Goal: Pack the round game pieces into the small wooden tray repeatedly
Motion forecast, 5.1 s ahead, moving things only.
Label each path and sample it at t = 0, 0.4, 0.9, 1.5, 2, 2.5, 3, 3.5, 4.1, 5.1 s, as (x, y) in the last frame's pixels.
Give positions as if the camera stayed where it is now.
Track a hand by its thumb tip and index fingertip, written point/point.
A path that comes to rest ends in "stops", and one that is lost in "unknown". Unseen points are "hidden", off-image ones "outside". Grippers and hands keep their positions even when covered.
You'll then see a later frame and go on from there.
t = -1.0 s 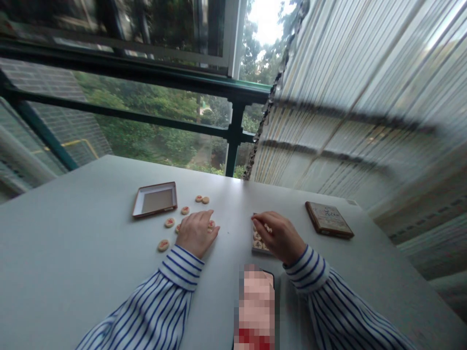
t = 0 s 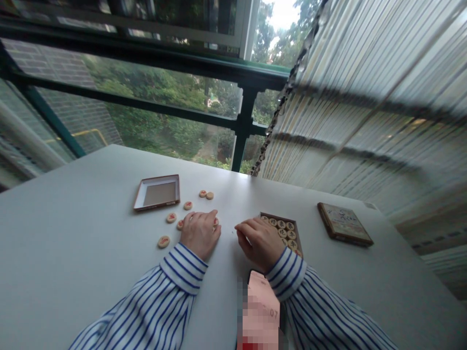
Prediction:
round wooden game piece with red character: (216, 223) (217, 222) (221, 218) (230, 223) (242, 229) (256, 229) (267, 230) (266, 236) stops
left hand: (218, 224)/(218, 213) (217, 221)/(219, 211) (224, 220)/(222, 211) (235, 226)/(232, 214) (244, 233)/(242, 220) (259, 233)/(257, 219) (269, 236)/(268, 222) (267, 240)/(266, 228) (267, 242)/(268, 230) (266, 235)/(266, 234)
right hand: (240, 233)/(235, 232) (240, 234)/(236, 232) (241, 234)/(237, 232) (256, 228)/(250, 226) (274, 226)/(268, 224) (278, 229)/(272, 226) (284, 225)/(279, 223) (277, 234)/(272, 234) (271, 238)/(265, 236) (273, 236)/(269, 235)

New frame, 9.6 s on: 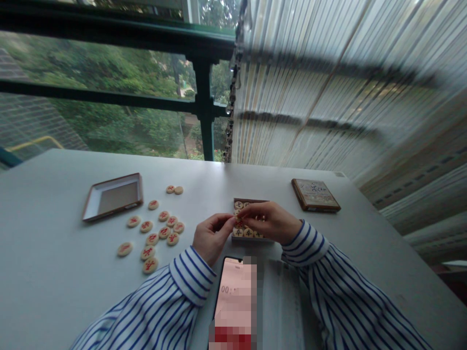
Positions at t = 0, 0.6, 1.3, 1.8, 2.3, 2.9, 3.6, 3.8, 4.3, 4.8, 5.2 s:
round wooden game piece with red character: (239, 221) (238, 220) (239, 221) (238, 221) (237, 219) (239, 219) (254, 214) (257, 216) (260, 222) (258, 226) (259, 227)
right hand: (244, 222)/(236, 220) (241, 220)/(237, 218) (245, 221)/(237, 221) (243, 223)/(236, 219) (239, 226)/(236, 220) (240, 225)/(238, 221) (255, 220)/(252, 216) (257, 220)/(255, 218) (261, 226)/(259, 225) (262, 231)/(260, 230) (261, 232)/(260, 232)

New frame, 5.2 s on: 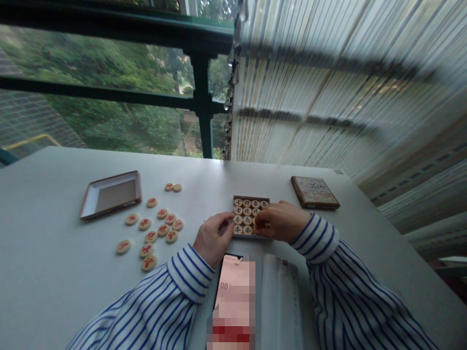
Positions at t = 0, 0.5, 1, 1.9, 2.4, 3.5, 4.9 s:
left hand: (233, 225)/(235, 217) (233, 224)/(235, 217) (233, 224)/(236, 218) (233, 224)/(237, 220) (233, 225)/(237, 220) (232, 222)/(234, 216) (140, 265)/(137, 260)
right hand: (260, 229)/(259, 229) (260, 229)/(257, 226) (261, 231)/(259, 231) (261, 230)/(257, 230) (271, 224)/(264, 220) (265, 213)/(264, 214) (202, 238)/(202, 241)

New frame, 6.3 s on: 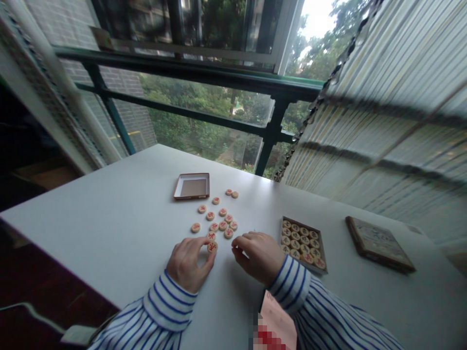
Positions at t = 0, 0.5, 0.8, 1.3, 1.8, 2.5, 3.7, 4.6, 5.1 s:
round wooden game piece with red character: (212, 247) (216, 244) (224, 242) (242, 238) (259, 234) (278, 228) (286, 238) (290, 242) (290, 242)
left hand: (211, 249)/(210, 242) (215, 247)/(214, 236) (224, 244)/(221, 233) (241, 242)/(241, 228) (257, 237)/(258, 223) (276, 231)/(278, 218) (284, 243)/(285, 233) (287, 247)/(289, 236) (288, 248)/(288, 237)
right hand: (237, 249)/(235, 250) (248, 246)/(243, 245) (260, 245)/(255, 243) (276, 245)/(271, 242) (290, 243)/(285, 241) (301, 239)/(295, 237) (301, 235)/(295, 234) (296, 239)/(290, 241) (295, 240)/(288, 240)

